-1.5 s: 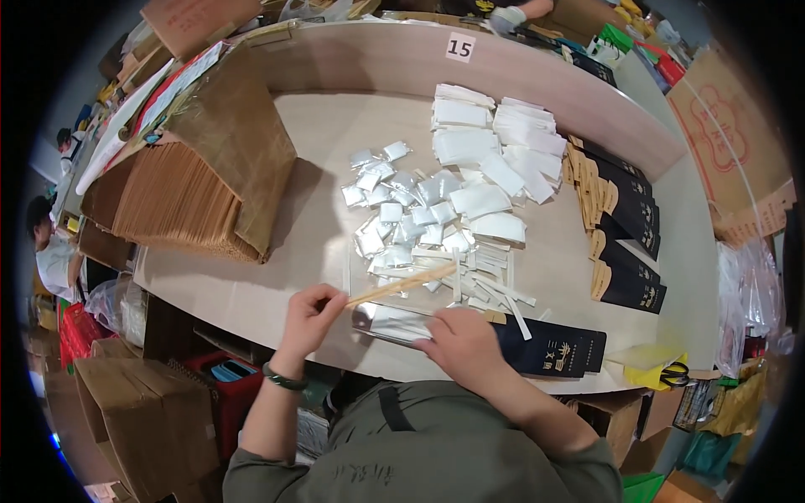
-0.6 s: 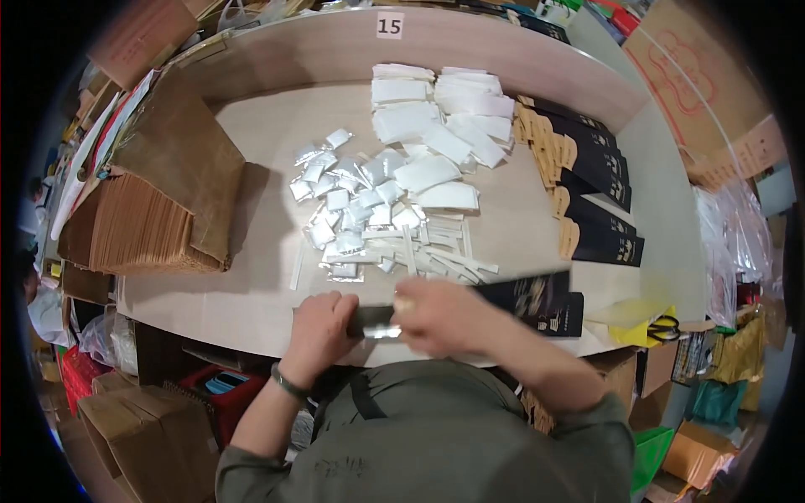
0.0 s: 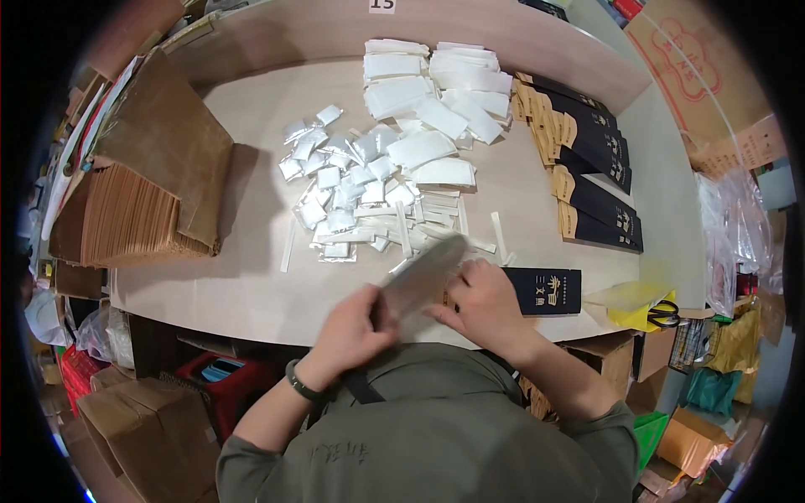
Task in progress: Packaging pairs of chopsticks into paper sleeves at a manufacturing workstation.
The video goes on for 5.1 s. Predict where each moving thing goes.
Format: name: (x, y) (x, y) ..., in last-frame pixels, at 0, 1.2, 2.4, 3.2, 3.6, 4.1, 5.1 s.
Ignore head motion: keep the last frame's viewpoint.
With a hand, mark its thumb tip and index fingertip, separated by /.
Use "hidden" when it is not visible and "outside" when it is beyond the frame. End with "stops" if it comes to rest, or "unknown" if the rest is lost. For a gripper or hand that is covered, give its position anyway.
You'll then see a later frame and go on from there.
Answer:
long steel loading scoop: (421, 279) (342, 318) (342, 318) (342, 318) (342, 318) (342, 318) (392, 281)
black and gold paper sleeve: (533, 290) (472, 291) (472, 291) (509, 290) (504, 289) (487, 297) hidden
black and gold paper sleeve: hidden hidden hidden hidden hidden (554, 290) (529, 292)
pair of wooden chopsticks: hidden hidden hidden hidden (336, 310) (376, 291) hidden
folded white napkin: hidden (447, 173) (427, 222) (360, 299) (354, 295) hidden hidden
left hand: (393, 329)/(385, 307) (345, 210)/(333, 191) (353, 306)/(346, 290) (141, 230)/(140, 224) (283, 322)/(284, 321) (377, 301)/(374, 279) (364, 319)/(353, 288)
right hand: (436, 309)/(455, 291) (496, 226)/(499, 222) (431, 224)/(433, 224) (397, 317)/(398, 295) (418, 328)/(418, 305) (404, 324)/(401, 297) (434, 293)/(453, 293)

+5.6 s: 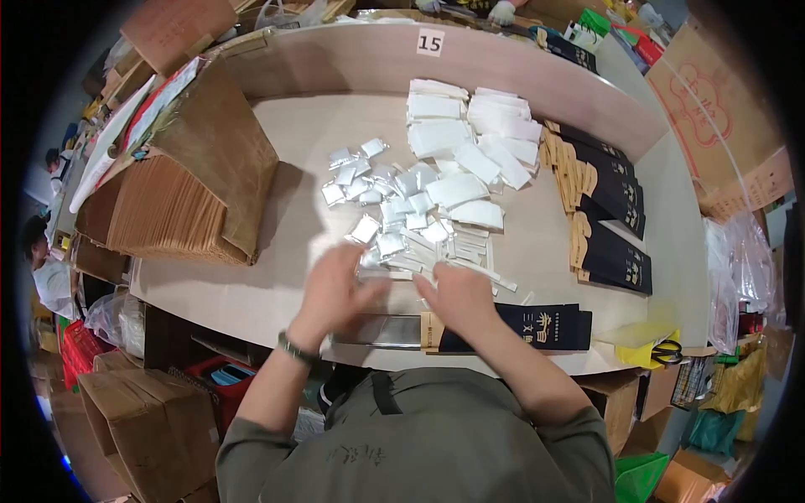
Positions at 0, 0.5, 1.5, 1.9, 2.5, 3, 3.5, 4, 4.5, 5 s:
long steel loading scoop: (384, 331) (384, 331) (384, 331) (384, 331) (384, 331) (387, 317) (482, 330) (417, 317) (384, 326) (384, 326)
black and gold paper sleeve: (518, 327) (518, 327) (518, 327) (518, 327) (504, 335) (512, 333) hidden hidden hidden hidden
black and gold paper sleeve: hidden hidden hidden hidden (568, 327) (568, 327) (568, 327) (540, 322) (487, 334) (487, 334)
pair of wooden chopsticks: hidden hidden (192, 196) (187, 201) (392, 327) hidden hidden hidden hidden hidden
left hand: (380, 283)/(368, 250) (369, 228)/(355, 222) (200, 210)/(192, 204) (195, 225)/(194, 221) (367, 333)/(367, 326) (396, 345)/(387, 297) (438, 376)/(440, 341) (382, 347)/(380, 309) (397, 233)/(389, 209) (350, 235)/(350, 214)
right hand: (419, 286)/(438, 288) (480, 223)/(483, 222) (399, 330)/(406, 329) (407, 341)/(412, 326) (422, 357)/(424, 335) (421, 351)/(411, 324) (486, 351)/(489, 322) (457, 317)/(469, 319) (476, 270)/(481, 269) (490, 280)/(491, 277)

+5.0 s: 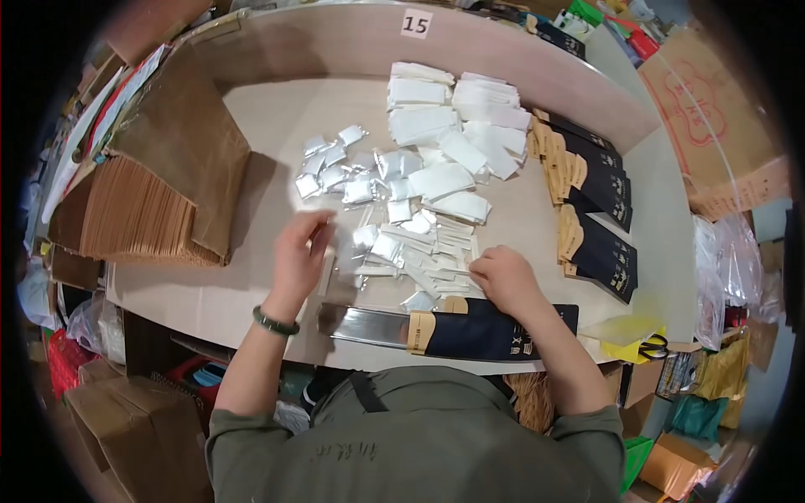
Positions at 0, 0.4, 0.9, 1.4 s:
small white plastic packet: (322, 229) (362, 326) (371, 329) hidden
folded white napkin: (441, 180) (437, 184) (379, 290) (368, 328)
left hand: (328, 233)/(328, 211) (362, 331)/(356, 310) (176, 209)/(177, 207) (159, 240)/(158, 234)
right hand: (475, 276)/(476, 273) (457, 186)/(456, 185) (388, 293)/(398, 291) (392, 340)/(396, 328)

